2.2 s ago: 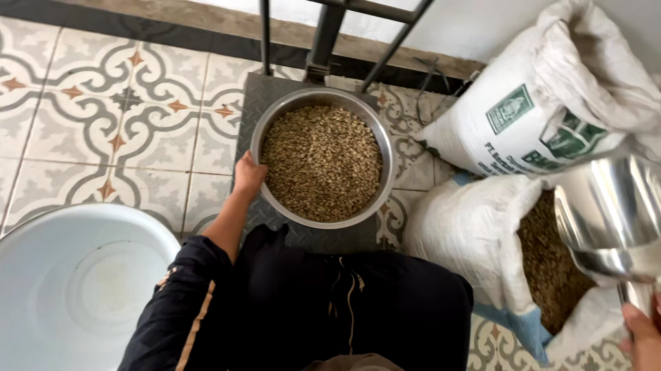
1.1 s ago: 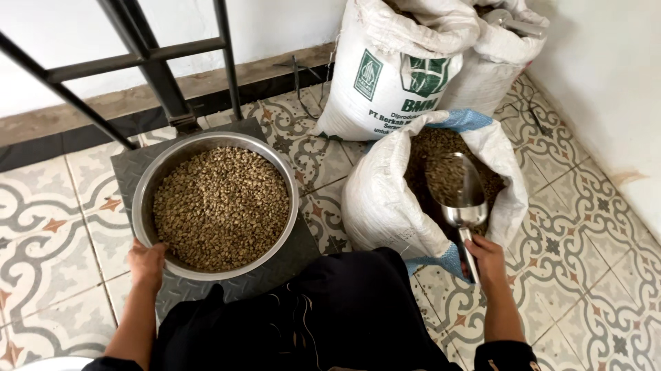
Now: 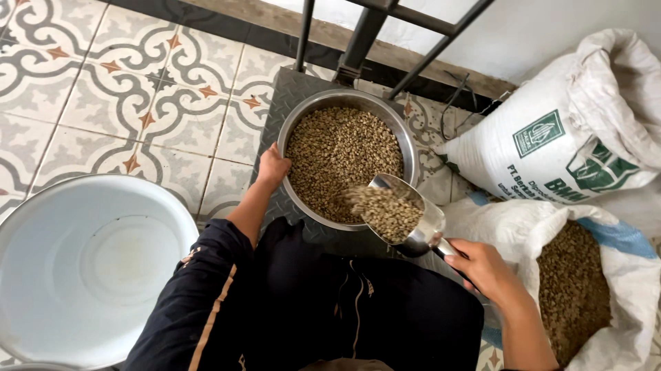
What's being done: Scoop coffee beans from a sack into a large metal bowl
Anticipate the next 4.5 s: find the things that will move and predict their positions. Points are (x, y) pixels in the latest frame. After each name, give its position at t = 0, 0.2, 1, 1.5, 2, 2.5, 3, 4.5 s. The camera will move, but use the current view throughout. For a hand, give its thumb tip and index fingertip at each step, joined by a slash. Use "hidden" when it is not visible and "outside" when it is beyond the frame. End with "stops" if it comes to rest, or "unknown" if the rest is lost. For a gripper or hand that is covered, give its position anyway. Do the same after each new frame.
shiny metal scoop: (407, 217) (381, 200) (443, 149) (595, 326) (557, 296) (601, 302) (469, 228) (618, 356)
right hand: (451, 257)/(440, 254) (426, 237)/(425, 238) (458, 208)/(467, 196) outside (539, 323)/(534, 341) (568, 349)/(563, 345) (504, 284)/(495, 268) outside

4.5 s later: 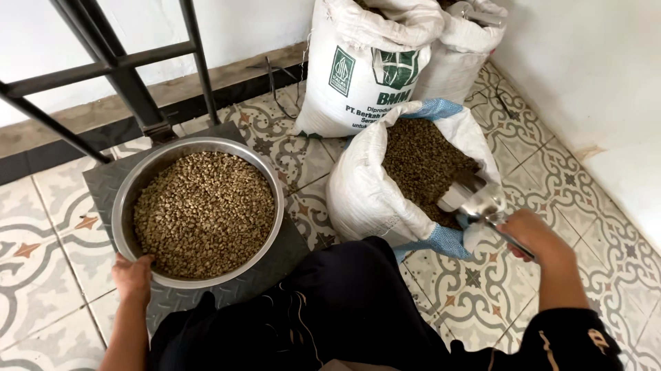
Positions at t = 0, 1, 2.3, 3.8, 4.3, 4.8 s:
shiny metal scoop: (475, 199) (401, 167) (467, 167) (373, 180) (283, 187) (379, 137)
right hand: (508, 231)/(508, 241) (439, 210)/(435, 196) (505, 211)/(508, 202) (423, 216)/(417, 195) (326, 199)/(328, 191) (413, 196)/(412, 168)

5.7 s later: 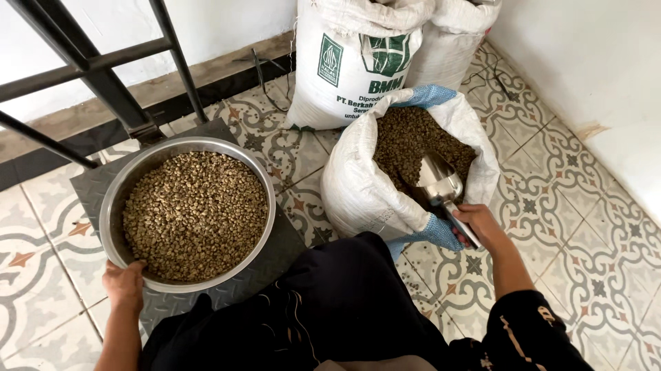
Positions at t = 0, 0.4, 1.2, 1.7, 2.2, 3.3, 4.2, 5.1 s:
shiny metal scoop: (440, 182) (454, 165) (214, 230) (199, 177) (444, 178) (444, 170) (253, 163) (444, 185)
left hand: (140, 262)/(125, 263) (140, 260)/(129, 260) (141, 255)/(125, 253) (137, 251)/(119, 249) (142, 267)/(141, 257) (137, 260)/(126, 263) (138, 257)/(124, 250) (135, 258)/(127, 259)
right hand: (454, 215)/(448, 220) (471, 216)/(468, 207) (264, 233)/(264, 220) (254, 207)/(246, 181) (481, 216)/(479, 213) (466, 223)/(461, 212) (293, 184)/(297, 173) (477, 213)/(481, 223)

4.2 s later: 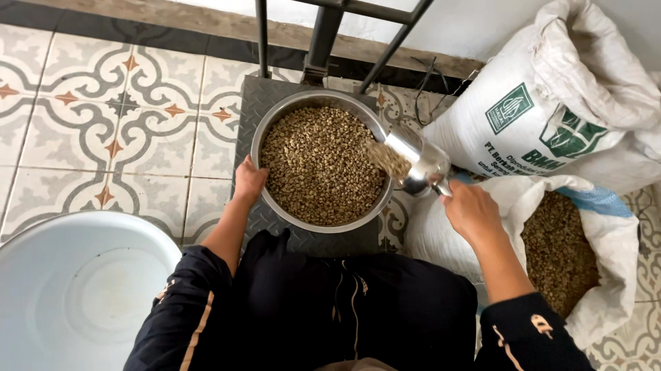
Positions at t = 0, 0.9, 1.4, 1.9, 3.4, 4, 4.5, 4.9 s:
shiny metal scoop: (416, 163) (592, 302) (556, 284) (571, 274) (454, 142) (569, 303) (550, 271) (584, 275)
right hand: (442, 203)/(446, 195) (619, 353)/(612, 364) (553, 325)/(539, 327) (556, 329)/(554, 319) (468, 211)/(469, 195) (596, 352)/(588, 367) (540, 311)/(529, 309) (575, 334)/(571, 322)

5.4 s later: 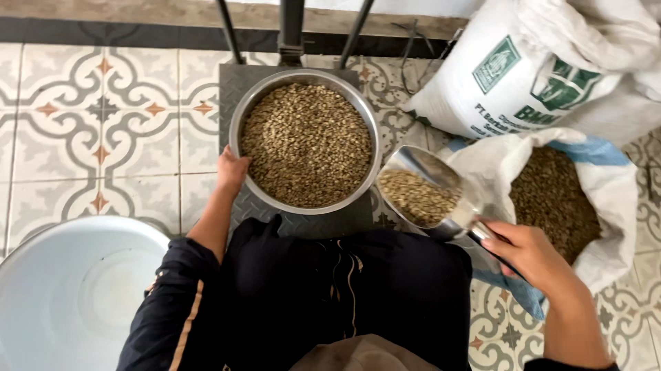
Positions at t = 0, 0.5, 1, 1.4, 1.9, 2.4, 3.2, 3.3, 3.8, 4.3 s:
shiny metal scoop: (434, 199) (349, 165) (629, 210) (565, 259) (554, 238) (557, 224) (398, 163) (426, 151) (578, 249) (544, 233)
right hand: (485, 241)/(473, 225) (397, 194)/(396, 177) (640, 283)/(642, 267) (591, 306)/(581, 319) (542, 288)/(535, 279) (581, 290)/(575, 277) (439, 193)/(444, 194) (471, 193)/(466, 179) (611, 295)/(623, 293) (547, 273)/(533, 274)

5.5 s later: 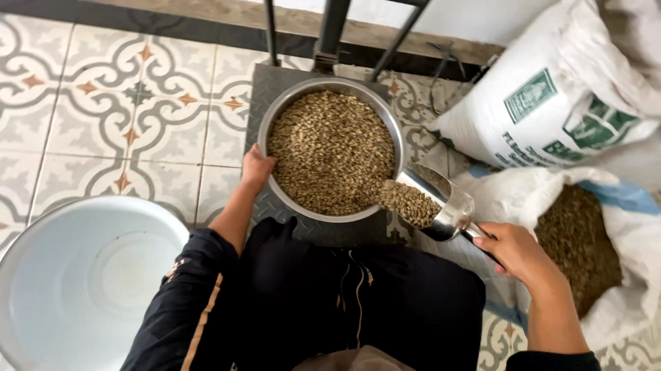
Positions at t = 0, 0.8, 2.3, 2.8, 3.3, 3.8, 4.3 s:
shiny metal scoop: (434, 205) (593, 198) (571, 248) (396, 179) (431, 130) (582, 293) (563, 267)
right hand: (479, 240)/(468, 238) (599, 266)/(602, 251) (590, 319)/(592, 294) (440, 213)/(438, 205) (462, 197)/(466, 175) (622, 349)/(624, 348) (545, 306)/(532, 308)

